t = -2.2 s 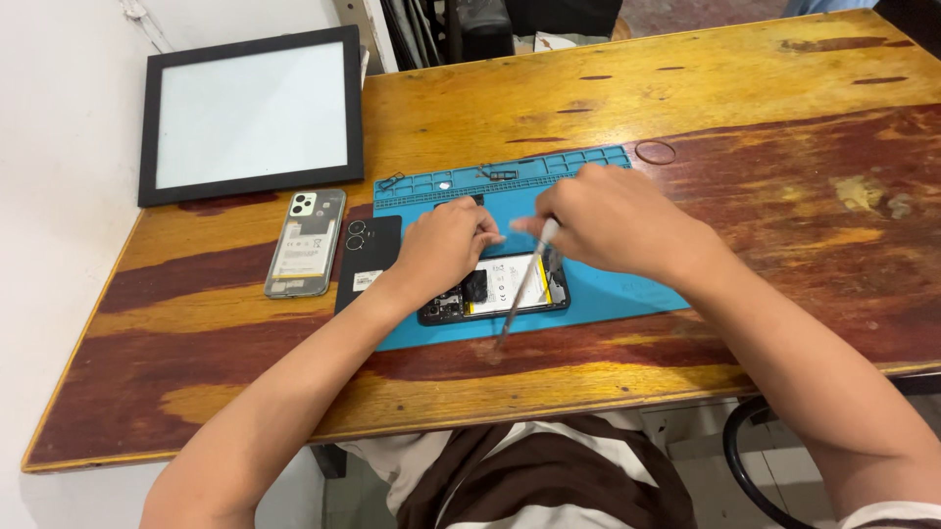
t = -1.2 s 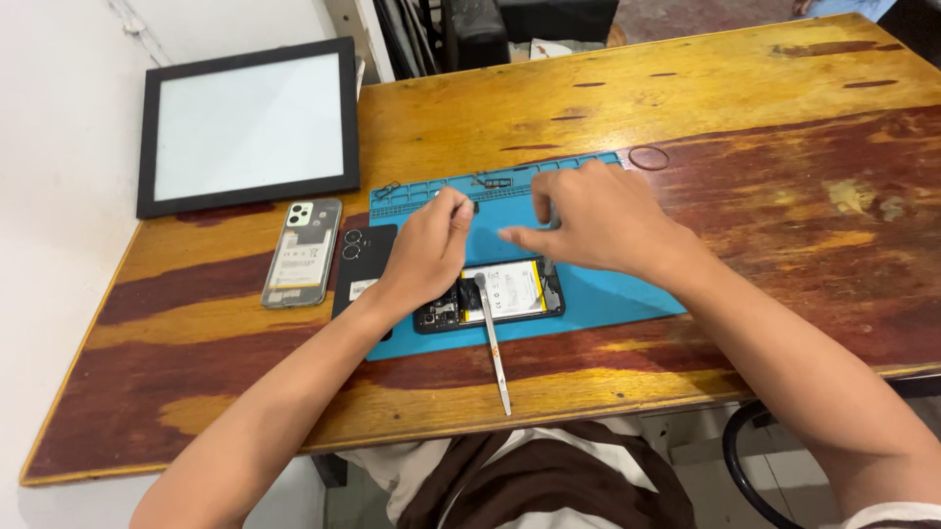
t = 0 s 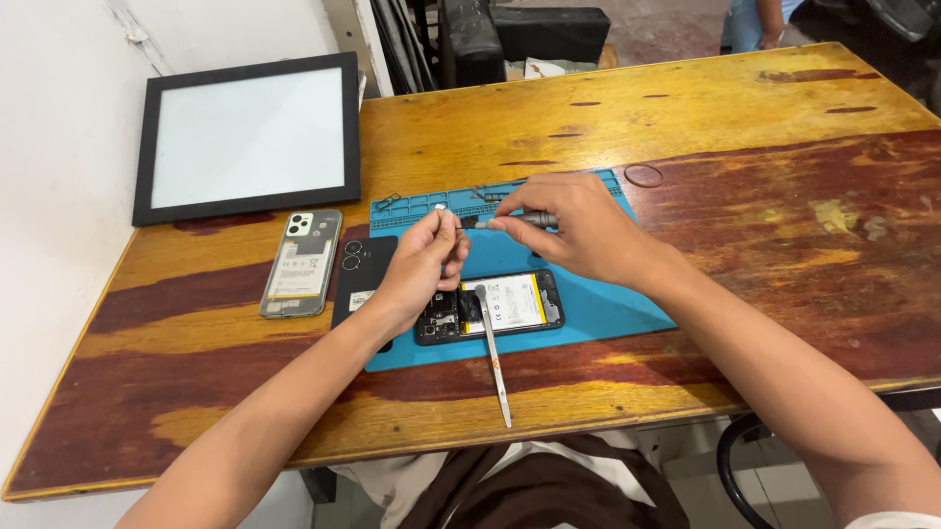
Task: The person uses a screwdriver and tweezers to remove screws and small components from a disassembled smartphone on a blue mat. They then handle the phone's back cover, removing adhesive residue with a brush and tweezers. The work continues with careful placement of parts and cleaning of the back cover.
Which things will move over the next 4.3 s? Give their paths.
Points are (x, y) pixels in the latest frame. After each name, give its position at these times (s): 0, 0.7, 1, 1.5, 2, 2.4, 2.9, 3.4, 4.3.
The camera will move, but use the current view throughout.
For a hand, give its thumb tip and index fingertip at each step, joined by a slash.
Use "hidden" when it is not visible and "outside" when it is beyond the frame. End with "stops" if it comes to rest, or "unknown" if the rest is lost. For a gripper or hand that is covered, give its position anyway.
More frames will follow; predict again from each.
silver precision screwdriver: (522, 220) (526, 217) (533, 223) (572, 252) (568, 257) (567, 258) (568, 251) (569, 254) (590, 202)
left hand: (450, 213)/(459, 242) (462, 224)/(464, 245) (481, 242)/(496, 232) (504, 300)/(506, 277) (502, 303)/(505, 282) (501, 302)/(506, 284) (504, 306)/(507, 281) (510, 320)/(514, 286) (546, 309)/(548, 300)
right hand: (499, 228)/(503, 216) (499, 229)/(508, 216) (519, 210)/(543, 214) (562, 236)/(582, 231) (557, 242)/(578, 236) (554, 242)/(577, 236) (556, 236)/(579, 231) (555, 239)/(578, 231) (565, 211)/(584, 199)

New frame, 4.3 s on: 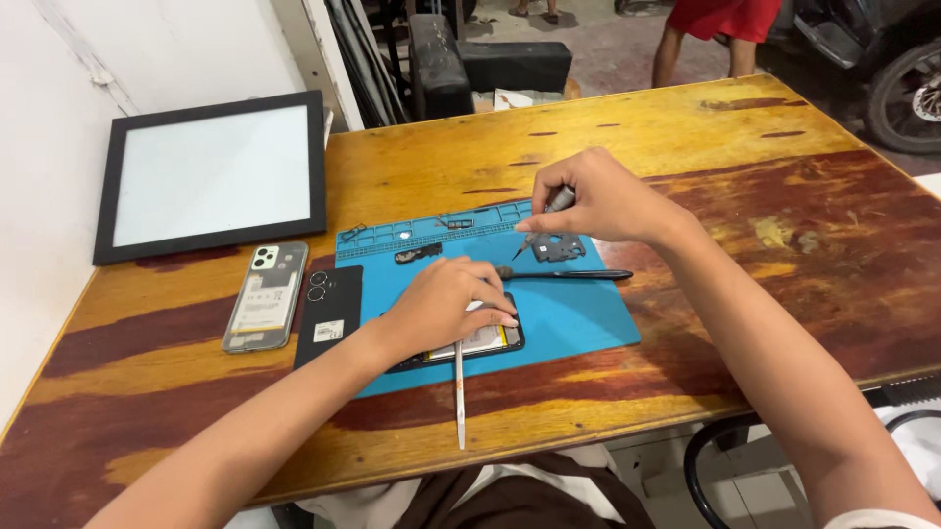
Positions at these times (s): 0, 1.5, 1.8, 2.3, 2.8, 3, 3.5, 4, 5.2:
silver precision screwdriver: (547, 217) (574, 202) (561, 206) (514, 230) (497, 231) stops
left hand: (510, 322)/(513, 313) (503, 307)/(506, 294) (505, 301)/(495, 294) (441, 225)/(453, 248) (428, 217)/(443, 241) (431, 217)/(444, 244) (434, 218)/(444, 245) stops
right hand: (524, 227)/(542, 215) (545, 215)/(562, 204) (539, 216)/(552, 206) (506, 245)/(511, 227) (491, 244)/(494, 225) stops

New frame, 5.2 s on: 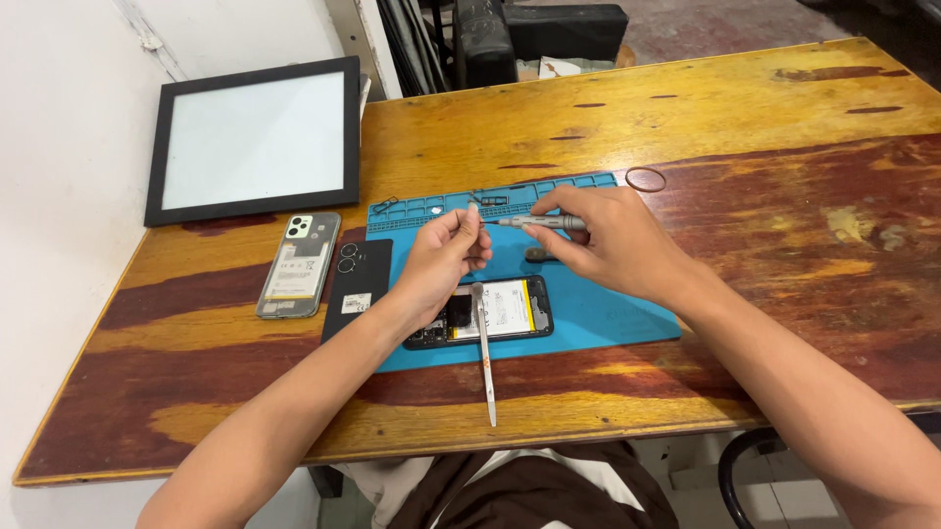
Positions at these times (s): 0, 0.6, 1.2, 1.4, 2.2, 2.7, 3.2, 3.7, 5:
silver precision screwdriver: (538, 222) (495, 185) (380, 241) (368, 262) (367, 277) (367, 290) (363, 291) (368, 288) (537, 217)
left hand: (475, 211)/(482, 239) (463, 226)/(463, 228) (419, 297)/(430, 294) (420, 329)/(435, 309) (409, 353)/(432, 315) (399, 261)/(408, 257) (419, 257)/(401, 256) (432, 246)/(401, 253) (389, 217)/(382, 217)
right hand: (531, 233)/(537, 215) (498, 190)/(518, 144) (411, 243)/(414, 189) (407, 268)/(403, 216) (413, 278)/(410, 233) (432, 264)/(435, 252) (434, 262)/(432, 252) (435, 249)/(448, 250) (544, 221)/(531, 211)

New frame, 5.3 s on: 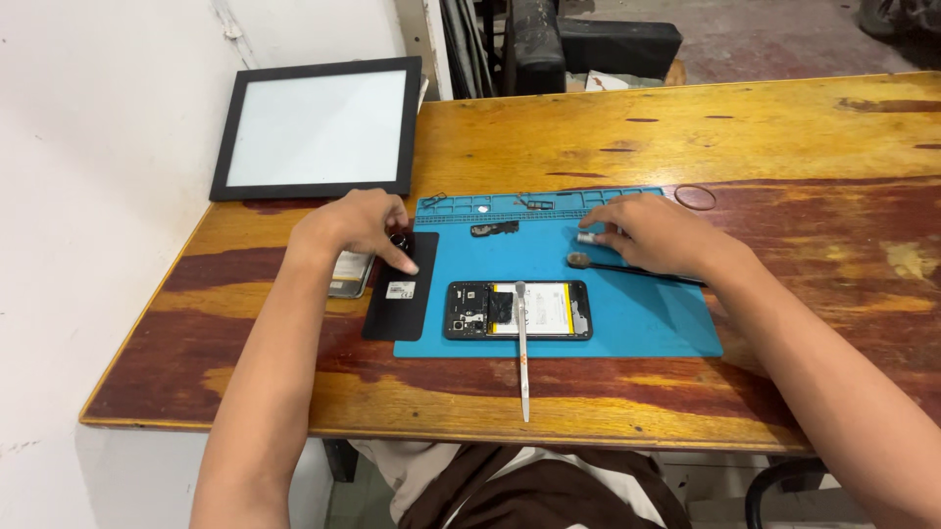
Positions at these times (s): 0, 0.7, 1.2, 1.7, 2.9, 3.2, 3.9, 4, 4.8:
silver precision screwdriver: (594, 238) (599, 225) (591, 220) (607, 223) stops
black phone back cover: (401, 285) (416, 253) (423, 225) (441, 212) (465, 240) (469, 243) (472, 248) (474, 248) (477, 255)
black cleaning brush: (635, 270) (635, 270) (635, 270) (635, 270) (636, 273) (614, 250) (565, 264) (561, 247) (550, 276)
left hand: (408, 275)/(400, 224) (420, 179)/(416, 197) (430, 149)/(436, 173) (402, 121)/(470, 130) (413, 142)/(491, 161) (414, 145)/(497, 163) (420, 152)/(500, 172) (420, 151)/(501, 173) (420, 160)/(503, 182)
right hand: (596, 240)/(581, 226) (605, 228)/(604, 215) (599, 223)/(600, 217) (561, 327)/(522, 307) (617, 277)/(614, 267) (597, 260)/(594, 248) (565, 277)/(562, 262) (563, 263)/(559, 248) (562, 267)/(531, 252)

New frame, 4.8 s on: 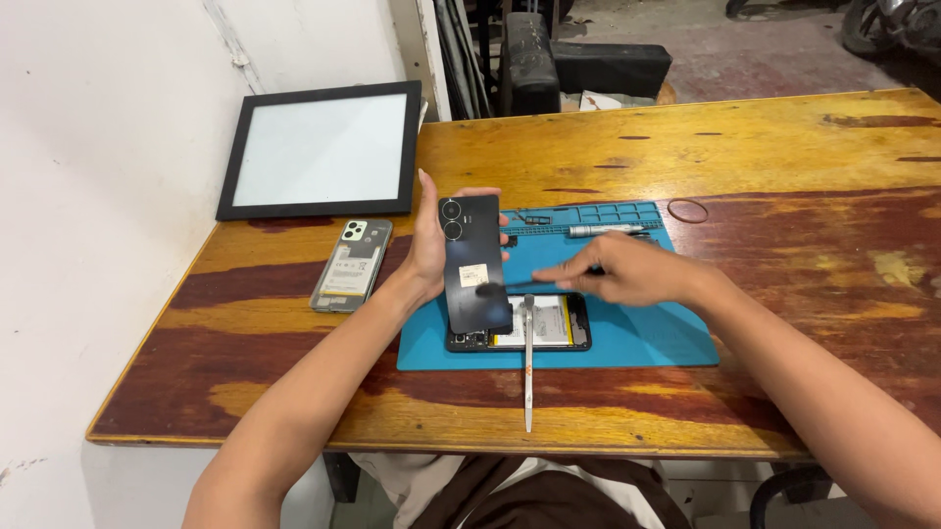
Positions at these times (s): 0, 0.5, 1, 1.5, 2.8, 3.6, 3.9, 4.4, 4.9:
black phone back cover: (475, 263) (473, 259) (476, 263) (476, 265) (476, 263) (491, 268) (487, 268) (488, 281) (481, 274)
black cleaning brush: (547, 282) (535, 294) (527, 291) (525, 297) (561, 248) (548, 248) (558, 224) (546, 239) (578, 232)
left hand: (418, 173)/(500, 192) (407, 169)/(498, 183) (412, 169)/(506, 191) (416, 171)/(506, 195) (415, 168)/(507, 192) (418, 171)/(518, 187) (409, 167)/(520, 187) (426, 174)/(527, 200) (407, 170)/(514, 192)
right hand: (559, 273)/(528, 260) (551, 290)/(512, 270) (548, 295)/(505, 282) (545, 304)/(501, 289) (567, 273)/(530, 261) (561, 266)/(522, 241) (564, 241)/(546, 214) (546, 253)/(552, 248) (562, 250)/(563, 240)

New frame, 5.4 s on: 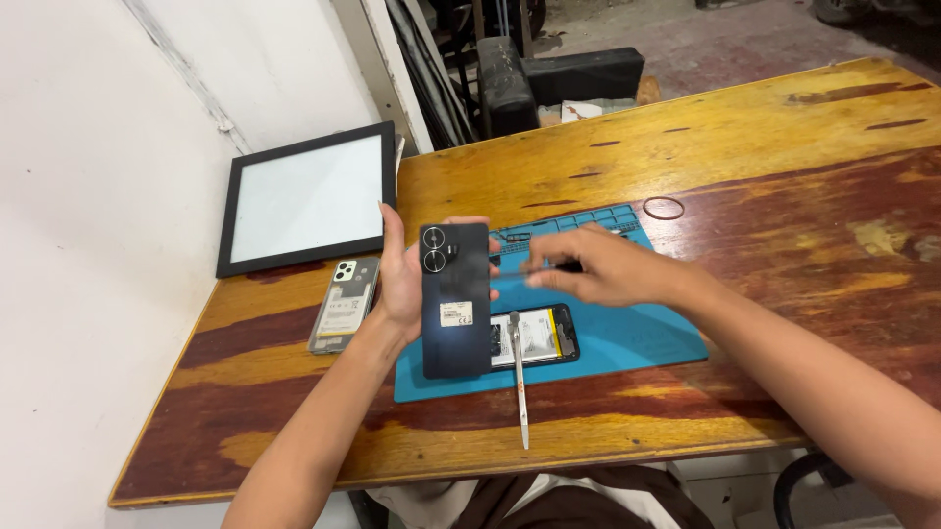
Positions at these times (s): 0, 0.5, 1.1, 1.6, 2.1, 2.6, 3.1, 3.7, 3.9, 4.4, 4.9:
black cleaning brush: (522, 273) (522, 247) (532, 239) (522, 238) (497, 259) (506, 255) (494, 284) (492, 256) (517, 239) (509, 280) (519, 237)
left hand: (379, 207)/(487, 224) (382, 204)/(482, 227) (372, 200)/(471, 217) (383, 203)/(489, 229) (396, 208)/(502, 235) (362, 201)/(473, 204) (363, 199)/(478, 204) (375, 206)/(488, 218) (377, 205)/(494, 220) (361, 202)/(480, 213) (362, 202)/(477, 216)
right hand: (534, 277)/(535, 267) (540, 269)/(555, 265) (546, 259)/(564, 254) (534, 251)/(548, 248) (514, 265)/(527, 261) (520, 269)/(533, 260) (512, 286)/(528, 275) (510, 274)/(529, 261) (514, 259)/(533, 253) (517, 278)/(534, 276) (520, 257)/(535, 253)

